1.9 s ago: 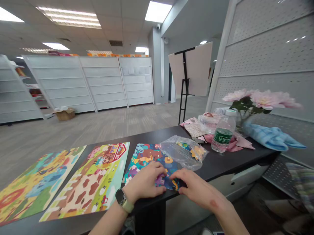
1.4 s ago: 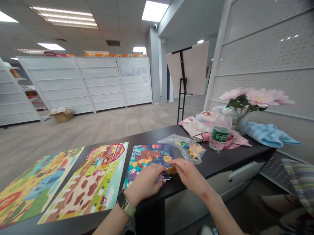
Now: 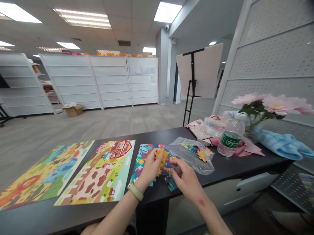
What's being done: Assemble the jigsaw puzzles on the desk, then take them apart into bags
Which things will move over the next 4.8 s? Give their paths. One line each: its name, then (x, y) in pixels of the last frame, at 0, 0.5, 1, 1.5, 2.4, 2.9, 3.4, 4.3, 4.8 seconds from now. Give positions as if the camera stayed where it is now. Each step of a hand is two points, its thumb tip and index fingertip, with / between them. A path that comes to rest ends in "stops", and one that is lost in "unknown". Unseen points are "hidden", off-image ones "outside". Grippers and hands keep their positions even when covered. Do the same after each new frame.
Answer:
blue jigsaw puzzle: (147, 155) (147, 155) (157, 161) (148, 156) stops
bunch of yellow-backed puzzle pieces: (161, 160) (160, 162) (149, 152) (139, 148) (161, 158) (162, 162) (163, 170) (160, 161) (169, 171)
left hand: (165, 153)/(165, 153) (160, 150)/(160, 153) (148, 142)/(150, 145) (137, 139)/(140, 141) (160, 150)/(161, 150) (161, 150)/(161, 152) unknown
right hand: (172, 169)/(169, 162) (168, 170)/(166, 174) (155, 185)/(154, 178) (144, 202)/(142, 193) (166, 166)/(169, 174) (168, 170)/(172, 181) (169, 178)/(173, 189) (167, 170)/(169, 182) (169, 169)/(169, 163)

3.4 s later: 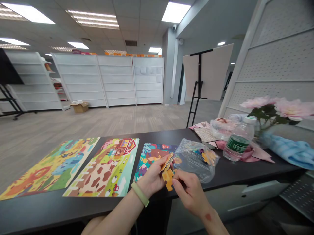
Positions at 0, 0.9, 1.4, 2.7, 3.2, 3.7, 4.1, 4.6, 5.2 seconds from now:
blue jigsaw puzzle: (155, 156) (155, 156) (155, 156) (155, 156) (162, 159) (164, 154) (164, 154) (163, 158) (163, 163)
bunch of yellow-backed puzzle pieces: (167, 170) (164, 161) (174, 171) (196, 153) stops
right hand: (173, 178)/(177, 189) (172, 171)/(174, 182) (173, 169)/(173, 164) (173, 176)/(172, 165) (181, 172)/(182, 168) (181, 173)/(180, 170) (182, 173)/(177, 165) (178, 175)/(173, 172) (184, 172)/(176, 163)

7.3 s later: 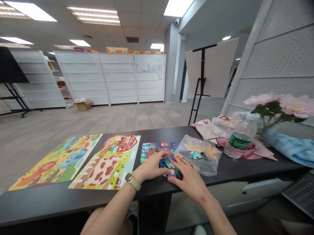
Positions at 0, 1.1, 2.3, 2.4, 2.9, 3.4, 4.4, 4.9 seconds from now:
blue jigsaw puzzle: (162, 157) (164, 155) (168, 155) (168, 155) (167, 157) (169, 159) (162, 165) (158, 158)
left hand: (168, 170)/(169, 157) (152, 149)/(150, 142) (147, 150)/(151, 144) (149, 150)/(152, 144) (147, 157)/(151, 152) (165, 148)/(168, 145) (147, 151)/(150, 149) (151, 156)/(153, 151)
right hand: (170, 178)/(170, 159) (171, 171)/(168, 162) (173, 173)/(169, 163) (173, 172)/(169, 162) (172, 172)/(169, 162) (173, 173)/(169, 162) (170, 182)/(168, 164) (168, 162)/(164, 155)

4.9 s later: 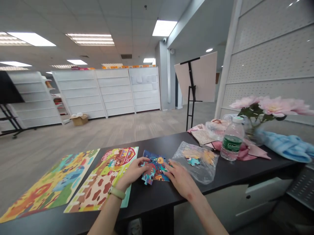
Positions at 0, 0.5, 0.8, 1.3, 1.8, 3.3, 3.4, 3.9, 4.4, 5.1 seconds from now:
blue jigsaw puzzle: (156, 168) (154, 171) (156, 172) (159, 171) (161, 169) (162, 171) (160, 170) (158, 168) (155, 160) (163, 170)
stack of brown and blue puzzle pieces: hidden hidden hidden hidden hidden (181, 165) (177, 168) (169, 171) (164, 175) (178, 166)
left hand: (149, 167)/(151, 162) (155, 171)/(156, 163) (155, 172)/(161, 163) (162, 180)/(170, 165) (161, 176)/(163, 167) (161, 174)/(167, 163) (158, 174)/(164, 164) (162, 174)/(162, 165) (161, 180)/(163, 167) (157, 179)/(161, 166)
right hand: (166, 172)/(162, 164) (159, 183)/(156, 167) (167, 173)/(162, 169) (171, 169)/(169, 160) (174, 166)/(172, 163) (180, 166)/(181, 156) (176, 169)/(174, 159) (173, 175)/(171, 166) (166, 178)/(163, 163) (176, 167)/(179, 160)

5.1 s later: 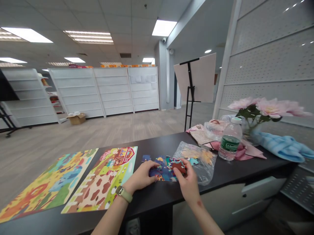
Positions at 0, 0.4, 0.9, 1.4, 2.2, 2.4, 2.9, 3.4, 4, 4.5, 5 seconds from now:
blue jigsaw puzzle: (162, 170) (158, 171) (155, 171) (159, 170) (158, 169) (157, 169) (156, 168) (163, 169) (163, 169) (159, 167) (163, 169)
stack of brown and blue puzzle pieces: (177, 166) (176, 165) (175, 167) (175, 167) (170, 169) (170, 170) (165, 172) (165, 175) (171, 181) (192, 169) (189, 156)
left hand: (156, 179)/(160, 166) (155, 179)/(155, 165) (146, 175)/(149, 171) (157, 172)/(158, 169) (159, 176)/(158, 168) (157, 176)/(155, 166) (160, 169)/(160, 167) (160, 159)/(163, 154) (161, 159)/(168, 164) (171, 179)/(179, 161) (160, 172)/(163, 160)
right hand: (176, 167)/(178, 160) (175, 167)/(177, 161) (174, 168)/(176, 162) (173, 168)/(175, 162) (169, 170)/(170, 163) (169, 171)/(169, 163) (166, 178)/(162, 165) (165, 183)/(160, 167) (171, 185)/(169, 169) (190, 161)/(189, 161) (192, 165)/(193, 159)

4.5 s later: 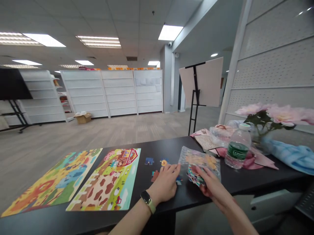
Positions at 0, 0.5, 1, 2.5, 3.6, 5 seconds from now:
blue jigsaw puzzle: (162, 171) (167, 173) (163, 175) (158, 184) (164, 182) (161, 184)
stack of brown and blue puzzle pieces: (196, 176) (193, 162) stops
left hand: (174, 184)/(183, 166) (164, 176)/(167, 164) (156, 189)/(161, 175) (156, 169)/(158, 165) (162, 185)/(165, 170) (152, 198)/(153, 182)
right hand: (195, 167)/(193, 167) (197, 171)/(198, 164) (170, 185)/(165, 175) (161, 197)/(158, 188) (164, 192)/(167, 176) (174, 179)/(169, 171)

